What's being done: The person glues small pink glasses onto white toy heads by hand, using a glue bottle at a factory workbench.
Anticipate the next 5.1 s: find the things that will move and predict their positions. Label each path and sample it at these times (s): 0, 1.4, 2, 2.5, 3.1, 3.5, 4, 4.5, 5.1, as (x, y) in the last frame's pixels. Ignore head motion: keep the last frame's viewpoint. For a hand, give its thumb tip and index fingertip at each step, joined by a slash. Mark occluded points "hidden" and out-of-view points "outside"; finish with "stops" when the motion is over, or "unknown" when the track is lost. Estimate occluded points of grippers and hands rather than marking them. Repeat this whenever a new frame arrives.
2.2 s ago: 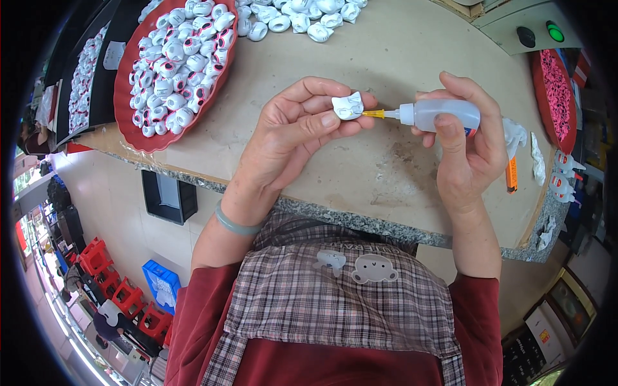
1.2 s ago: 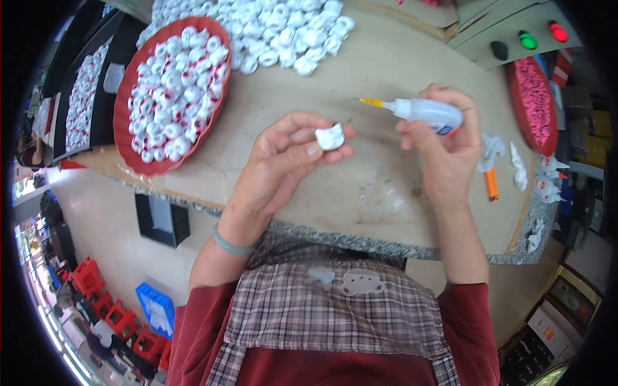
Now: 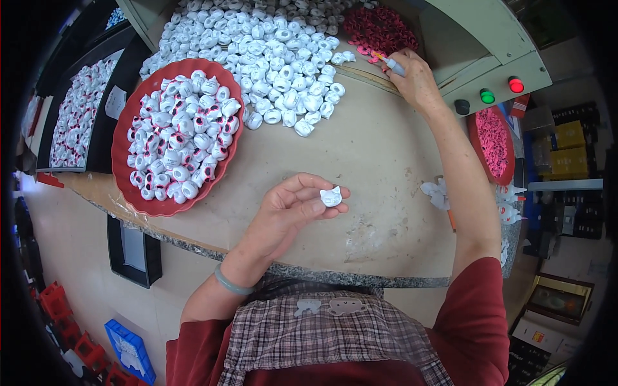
glue bottle with yellow nozzle: (394, 66) (375, 195) (367, 197) (366, 190) (376, 186) (367, 194) (366, 190) (377, 186) (382, 187)
white toy head: hidden (338, 202) (331, 201) (329, 199) (325, 190) (331, 194) (329, 193) hidden hidden
small pink toy glasses: hidden (341, 208) (335, 207) (332, 206) (326, 195) (333, 202) (332, 202) hidden hidden
right hand: (394, 73)/(389, 61) (349, 207)/(360, 201) (339, 207)/(352, 195) (338, 204)/(350, 194) (348, 193)/(355, 187) (338, 202)/(346, 186) (341, 195)/(345, 181) (353, 189)/(352, 179) (358, 190)/(359, 178)

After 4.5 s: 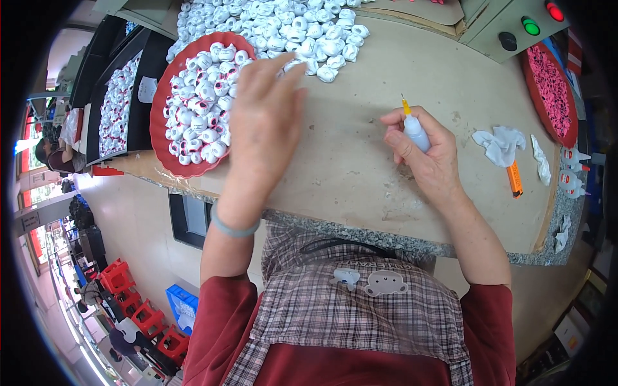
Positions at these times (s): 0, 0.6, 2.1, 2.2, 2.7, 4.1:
glue bottle with yellow nozzle: (415, 132) (420, 133) (423, 145) stops
white toy head: (326, 73) hidden (357, 144) stops
left hand: (293, 88)/(300, 65) (336, 94)/(339, 83) (349, 152)/(359, 129) stops
right hand: (386, 136)/(386, 124) (391, 136)/(393, 123) (421, 148)/(429, 108) (420, 148)/(428, 109) (415, 148)/(426, 111) (416, 153)/(427, 114)

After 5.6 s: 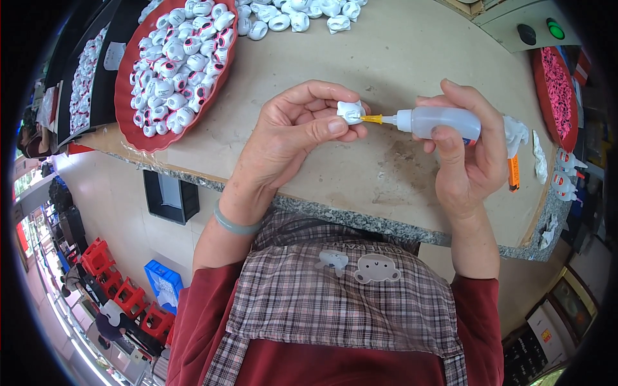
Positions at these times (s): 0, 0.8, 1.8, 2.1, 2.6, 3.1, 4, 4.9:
glue bottle with yellow nozzle: (436, 123) (446, 117) (442, 114) (439, 119) (439, 117) (439, 115) outside outside
right hand: (431, 128)/(445, 87) (449, 118)/(458, 79) (441, 117)/(455, 80) (438, 121)/(453, 83) unknown

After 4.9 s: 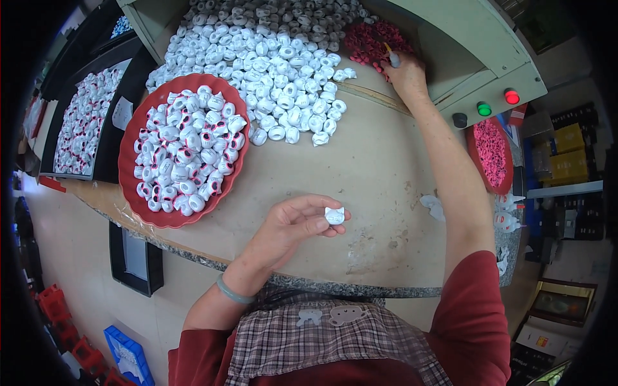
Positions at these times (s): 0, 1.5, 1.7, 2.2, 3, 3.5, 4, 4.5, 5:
glue bottle with yellow nozzle: (394, 59) (395, 200) (388, 196) (386, 208) (399, 211) (388, 217) (378, 224) (371, 230) (371, 224)
white toy head: hidden (331, 211) (333, 209) (336, 211) (340, 214) (343, 219) (340, 220) (336, 220) (332, 221)
small pink toy glasses: hidden (367, 191) (367, 191) (369, 199) (359, 218) (347, 225) (344, 225) (339, 224) (334, 226)
right hand: (384, 61)/(389, 53) (380, 195)/(377, 185) (380, 194)/(374, 184) (381, 209)/(384, 200) (368, 218)/(369, 211) (357, 225)/(364, 216) (351, 225)/(359, 215) (345, 226)/(356, 215) (339, 227)/(352, 216)

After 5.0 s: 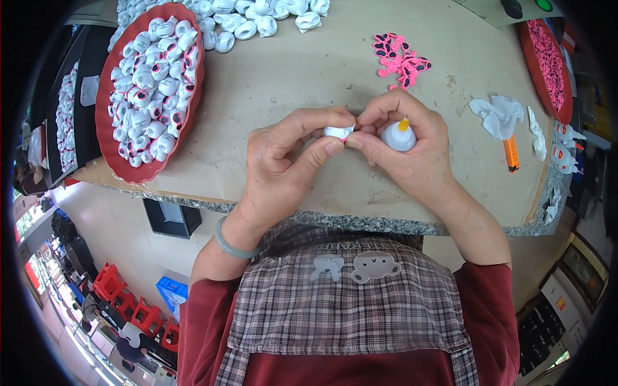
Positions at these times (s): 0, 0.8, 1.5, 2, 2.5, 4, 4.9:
glue bottle with yellow nozzle: (400, 135) (413, 123) (397, 136) (395, 138) (395, 139) (418, 111) (413, 116)
white toy head: (338, 132) (328, 119) (340, 125) (339, 127) (339, 127) (247, 108) hidden
white toy head: (308, 21) (308, 21) (308, 21) (308, 21) (308, 21) (308, 21) (292, 49)
small pink toy glasses: (344, 140) (329, 125) (347, 132) (347, 135) (346, 135) hidden hidden
left hand: (341, 142)/(345, 119) (310, 124)/(331, 95) (345, 142)/(346, 110) (345, 142)/(343, 113) unknown
right hand: (352, 140)/(370, 123) (363, 129)/(363, 102) (358, 134)/(364, 117) (359, 136)/(365, 119) (358, 136)/(364, 119) (372, 115)/(367, 102) (371, 124)/(368, 110)

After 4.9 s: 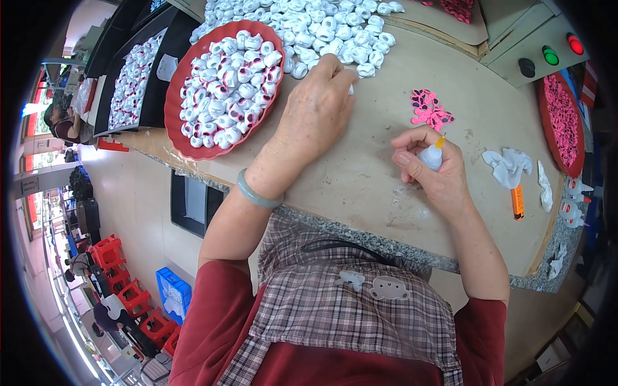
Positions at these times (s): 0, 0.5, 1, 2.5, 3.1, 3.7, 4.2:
glue bottle with yellow nozzle: (432, 156) (435, 150) (460, 134) (456, 151) (451, 155) stops
white toy head: (351, 90) (372, 131) (376, 146) (387, 148) stops
left hand: (348, 94)/(353, 80) (373, 134)/(381, 119) (369, 139)/(390, 128) (375, 151)/(388, 133) (378, 154)/(390, 138) stops
right hand: (400, 158)/(399, 147) (432, 151)/(425, 116) (453, 135)/(452, 111) (468, 148)/(465, 118) (458, 155)/(460, 124) stops

